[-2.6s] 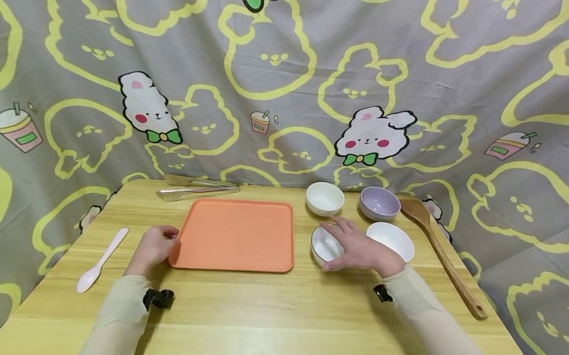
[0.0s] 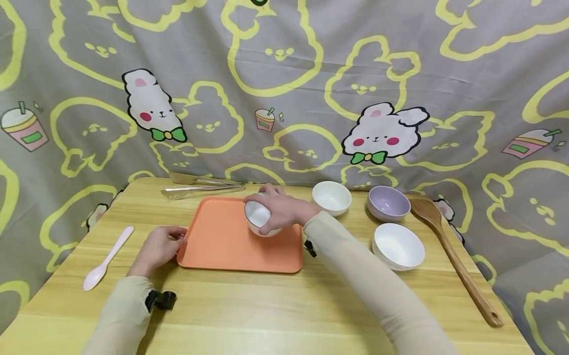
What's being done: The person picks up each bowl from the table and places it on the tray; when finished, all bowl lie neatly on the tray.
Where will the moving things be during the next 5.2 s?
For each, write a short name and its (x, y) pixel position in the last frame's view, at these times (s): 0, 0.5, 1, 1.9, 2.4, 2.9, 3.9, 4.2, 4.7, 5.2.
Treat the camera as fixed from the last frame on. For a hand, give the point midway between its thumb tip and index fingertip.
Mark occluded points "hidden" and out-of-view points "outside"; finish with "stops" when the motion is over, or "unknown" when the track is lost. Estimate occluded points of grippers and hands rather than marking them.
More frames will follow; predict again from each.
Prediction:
white bowl with black rim: (264, 215) (246, 209) (227, 206) (219, 205) stops
right hand: (249, 218) (231, 211) (210, 208) (200, 206) (205, 203) (236, 211) (297, 225) (312, 231) (336, 236) (360, 241)

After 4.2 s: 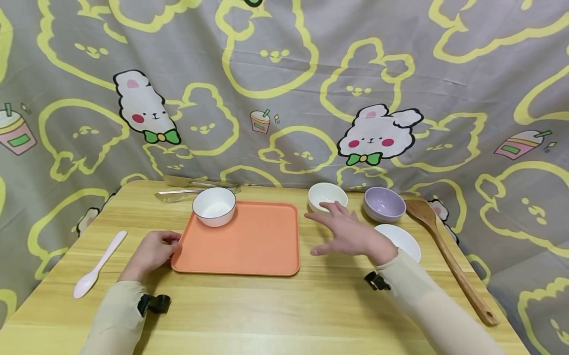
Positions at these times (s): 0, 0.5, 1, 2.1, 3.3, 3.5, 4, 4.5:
plain white bowl: (397, 247) (397, 247) (397, 247) (393, 247) (374, 234) (365, 233) (342, 228) (317, 224)
right hand: (309, 233) (332, 237) (357, 243) (376, 248) (358, 238) (349, 237) (327, 233) (303, 229)

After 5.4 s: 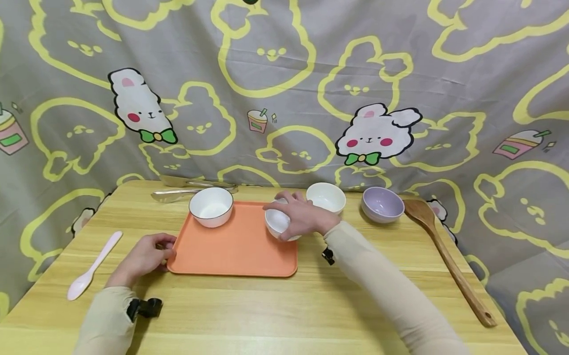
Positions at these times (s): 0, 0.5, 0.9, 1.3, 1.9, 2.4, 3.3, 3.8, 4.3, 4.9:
plain white bowl: (286, 220) (277, 215) stops
right hand: (272, 224) (262, 219) (260, 218) (260, 217) (262, 214) (278, 216) (330, 213) (353, 206) (364, 200) (366, 199)

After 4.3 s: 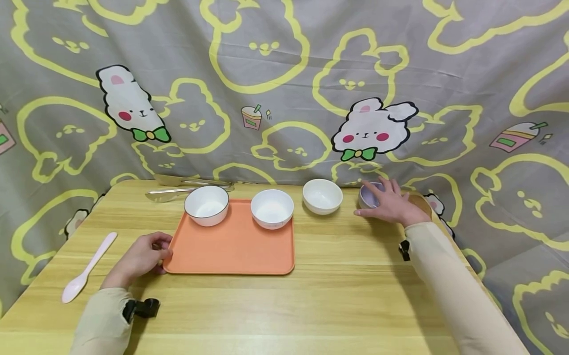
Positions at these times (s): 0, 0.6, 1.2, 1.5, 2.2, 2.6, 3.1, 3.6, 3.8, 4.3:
purple bowl: (380, 200) (380, 199) (379, 202) (380, 204) (379, 212) (371, 217) (359, 225) (346, 233) (341, 237) (321, 244)
right hand: (361, 196) (363, 195) (364, 195) (367, 198) (364, 211) (357, 221) (343, 232) (330, 243) (325, 248) (304, 256)

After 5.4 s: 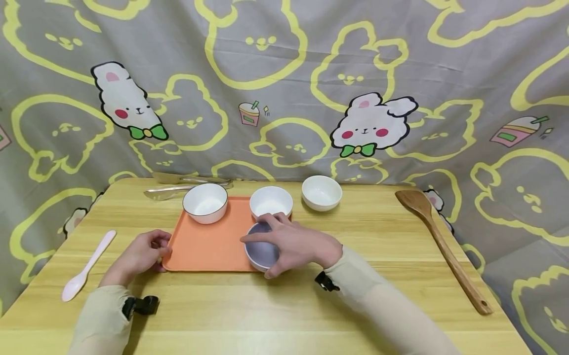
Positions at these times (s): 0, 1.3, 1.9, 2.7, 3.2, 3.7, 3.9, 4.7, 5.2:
purple bowl: (271, 247) (231, 244) (212, 243) (196, 243) stops
right hand: (253, 260) (211, 259) (191, 259) (174, 258) (173, 254) (196, 246) (209, 244) (261, 226) (298, 211)

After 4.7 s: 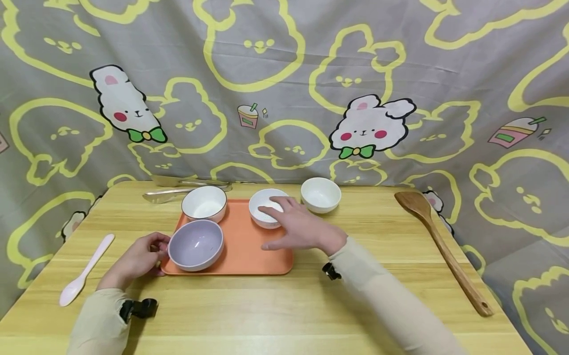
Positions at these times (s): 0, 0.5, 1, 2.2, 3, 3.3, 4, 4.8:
cream bowl: (320, 195) (320, 195) (320, 195) (321, 195) (325, 207) (326, 212) (315, 228) (287, 246)
right hand: (260, 229) (297, 213) (306, 203) (305, 196) (310, 211) (311, 217) (299, 236) (267, 257)

